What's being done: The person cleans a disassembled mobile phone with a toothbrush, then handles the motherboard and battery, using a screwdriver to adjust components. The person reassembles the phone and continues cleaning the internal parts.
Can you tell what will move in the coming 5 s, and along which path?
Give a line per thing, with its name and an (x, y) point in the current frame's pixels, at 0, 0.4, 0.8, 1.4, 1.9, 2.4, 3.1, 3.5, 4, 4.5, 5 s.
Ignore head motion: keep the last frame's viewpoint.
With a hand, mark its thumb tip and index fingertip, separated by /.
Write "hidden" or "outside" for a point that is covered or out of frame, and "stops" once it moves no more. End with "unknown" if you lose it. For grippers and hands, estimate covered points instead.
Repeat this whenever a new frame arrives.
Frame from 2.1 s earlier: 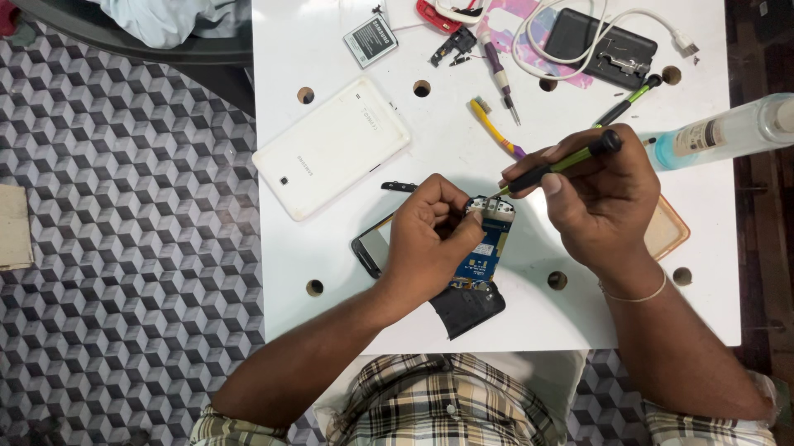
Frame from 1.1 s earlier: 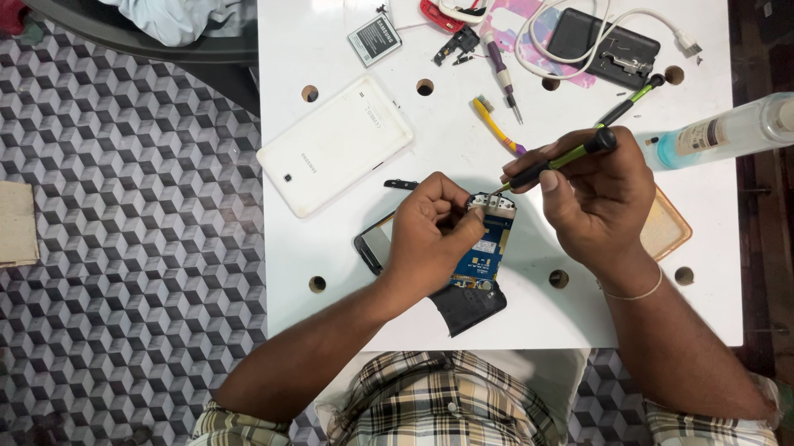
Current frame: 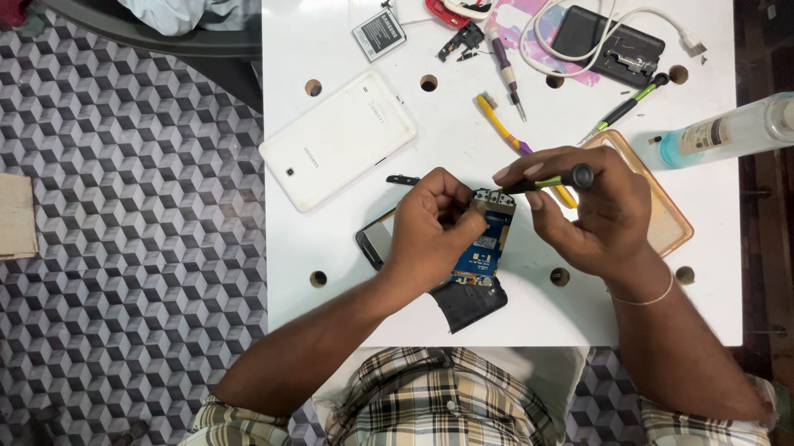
black and green screwdriver: (542, 183) (539, 172) (538, 185) (539, 183) (534, 188) (510, 200) (519, 183) (519, 184) (520, 186) (524, 185) (530, 191)
left hand: (480, 214)/(471, 206) (484, 217)/(472, 210) (480, 215)/(469, 208) (486, 216)/(473, 212) (483, 214)/(470, 210) (474, 205)/(465, 201) stops
right hand: (531, 188)/(553, 162) (517, 190)/(572, 151) (508, 202)/(568, 164) (500, 198)/(579, 168) (517, 202)/(563, 171) (509, 200)/(534, 187) (498, 193)/(545, 167) (509, 193)/(554, 174) (499, 196)/(551, 173) (507, 195)/(562, 176) (495, 198)/(568, 182)

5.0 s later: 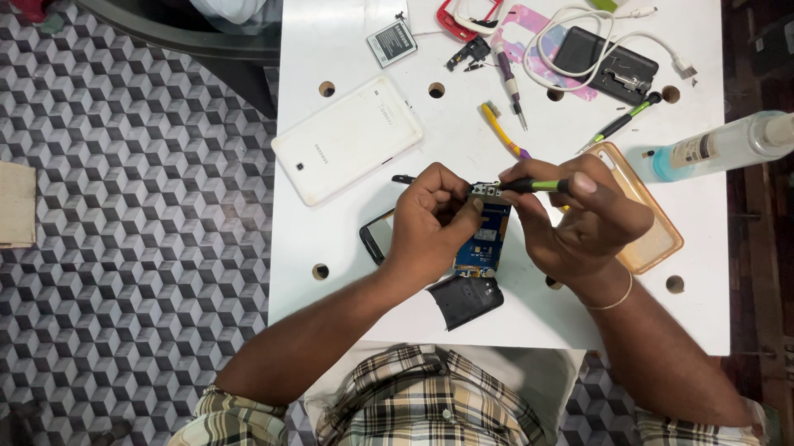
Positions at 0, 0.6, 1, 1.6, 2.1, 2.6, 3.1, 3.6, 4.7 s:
blue phone motherboard: (481, 229) (478, 223) (479, 223) (480, 225) (478, 212) (469, 216) (465, 215) (467, 214) (475, 219)
black and green screwdriver: (536, 186) (529, 180) (525, 184) (529, 188) (542, 169) (723, 135) (651, 205) (616, 220) (532, 219)
left hand: (479, 203)/(468, 201) (474, 197)/(463, 192) (473, 197)/(464, 192) (476, 202)/(466, 197) (474, 185)/(465, 183) (462, 183)/(454, 187) (459, 181)/(451, 183) (461, 181)/(453, 184) (475, 194)/(463, 192)
right hand: (502, 195)/(572, 175) (508, 188)/(566, 172) (503, 192)/(557, 170) (495, 194)/(570, 183) (547, 163)/(618, 157) (695, 138)/(688, 124) (636, 212)/(644, 207) (619, 223)/(622, 212) (497, 190)/(503, 181)

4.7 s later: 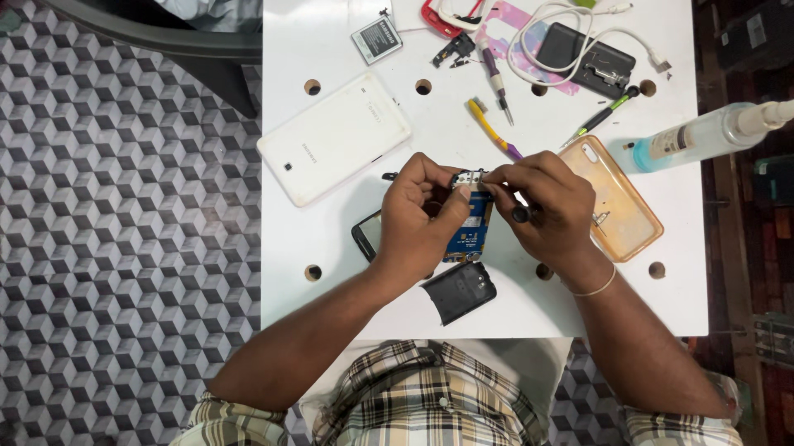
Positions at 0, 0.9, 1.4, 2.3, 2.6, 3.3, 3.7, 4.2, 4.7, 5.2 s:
black and green screwdriver: (524, 213) (550, 186) (548, 186) (505, 223) (504, 224) (538, 198) (524, 216) (506, 221) (518, 223) (505, 223)
right hand: (488, 185)/(494, 176) (494, 188)/(503, 160) (499, 185)/(495, 175) (497, 189)/(498, 179) (501, 187)/(498, 178) (491, 189)/(499, 160) (493, 189)/(497, 182) (489, 192)/(494, 180) (489, 194)/(488, 184) (506, 194)/(497, 182)

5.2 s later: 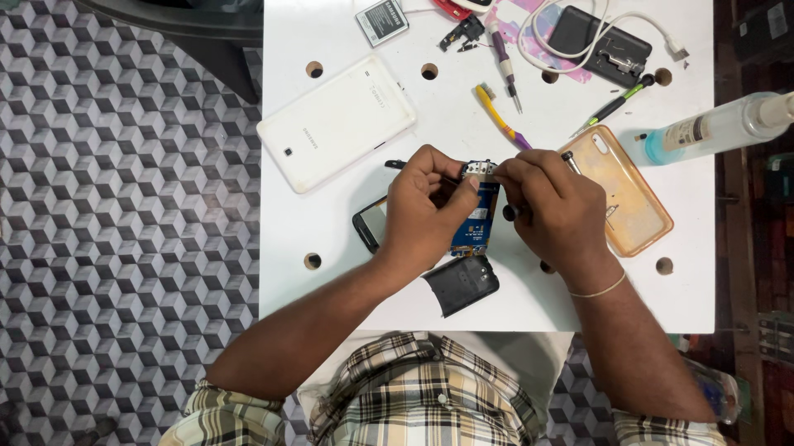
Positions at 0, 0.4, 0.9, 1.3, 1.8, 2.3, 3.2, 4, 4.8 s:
black and green screwdriver: (514, 213) (509, 218) (509, 220) (529, 215) (554, 195) (511, 220) (520, 232) (512, 221) (558, 207)
right hand: (515, 183)/(507, 170) (510, 179)/(509, 170) (510, 178)/(507, 171) (510, 172)/(515, 168) (500, 180)/(504, 162) (510, 184)/(507, 171) (500, 185)/(498, 168) (503, 181)/(511, 174) (506, 179)/(530, 166)

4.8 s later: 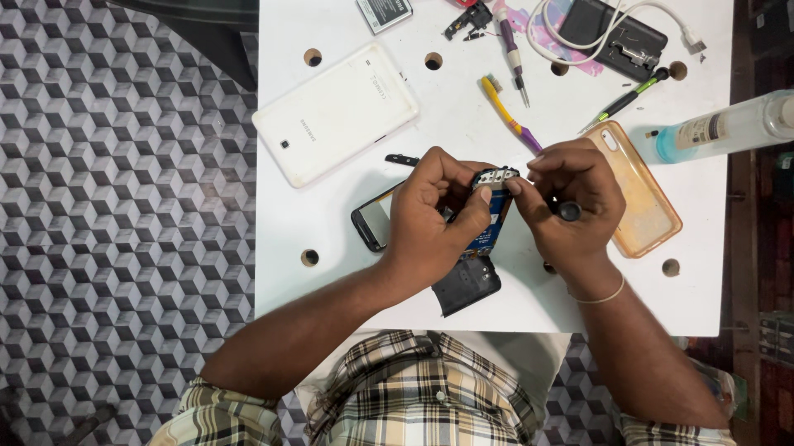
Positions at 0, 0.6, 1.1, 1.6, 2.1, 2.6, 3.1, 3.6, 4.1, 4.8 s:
blue phone motherboard: (485, 212) (481, 211) (486, 207) (484, 201) (483, 201) (488, 207) (483, 214) (482, 209) (441, 164) (443, 167)
black and green screwdriver: (567, 211) (517, 222) (523, 221) (522, 220) (517, 223) (578, 186) (565, 185) (603, 162) (571, 174) (658, 181)
left hand: (487, 195)/(470, 186) (488, 191)/(473, 184) (492, 193)/(473, 184) (494, 200)/(477, 188) (496, 200)/(474, 191) (494, 200)/(477, 189) (485, 190)/(468, 184) (475, 179)/(463, 179) (424, 131)/(416, 138) (427, 134)/(419, 141)
right hand: (514, 179)/(540, 168) (516, 182)/(521, 169) (510, 172)/(526, 167) (513, 171)/(525, 168) (511, 172)/(525, 171) (510, 178)/(510, 159) (510, 177)/(502, 168) (616, 143)/(594, 131) (585, 157)/(557, 169) (675, 139)/(650, 143)

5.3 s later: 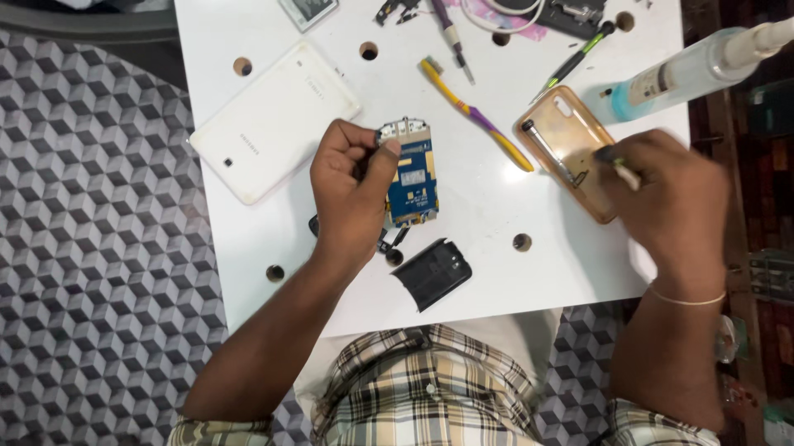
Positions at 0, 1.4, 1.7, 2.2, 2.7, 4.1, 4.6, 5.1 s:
blue phone motherboard: (409, 172) (427, 194) (427, 193) (430, 194) (425, 192) (426, 254) (499, 187) (435, 214)
black and green screwdriver: (623, 170) (469, 180) (469, 185) (492, 159) (447, 185) (593, 167) stops
black phone inner housing: (397, 223) (397, 223) (397, 223) (397, 223) (397, 223) (397, 223) (400, 193) (397, 201)
left hand: (392, 139)/(382, 145) (427, 167)/(412, 166) (431, 168)/(411, 167) (430, 172)/(412, 168) (423, 164)/(409, 164) (422, 243)/(418, 216) (421, 193)/(399, 158) (396, 163)/(393, 163)
right hand: (603, 164)/(610, 156) (440, 158)/(451, 148) (446, 157)/(452, 148) (450, 153)/(467, 144) (449, 158)/(453, 145) (466, 235)/(460, 222) (544, 198)/(543, 190) (479, 190)/(477, 175)

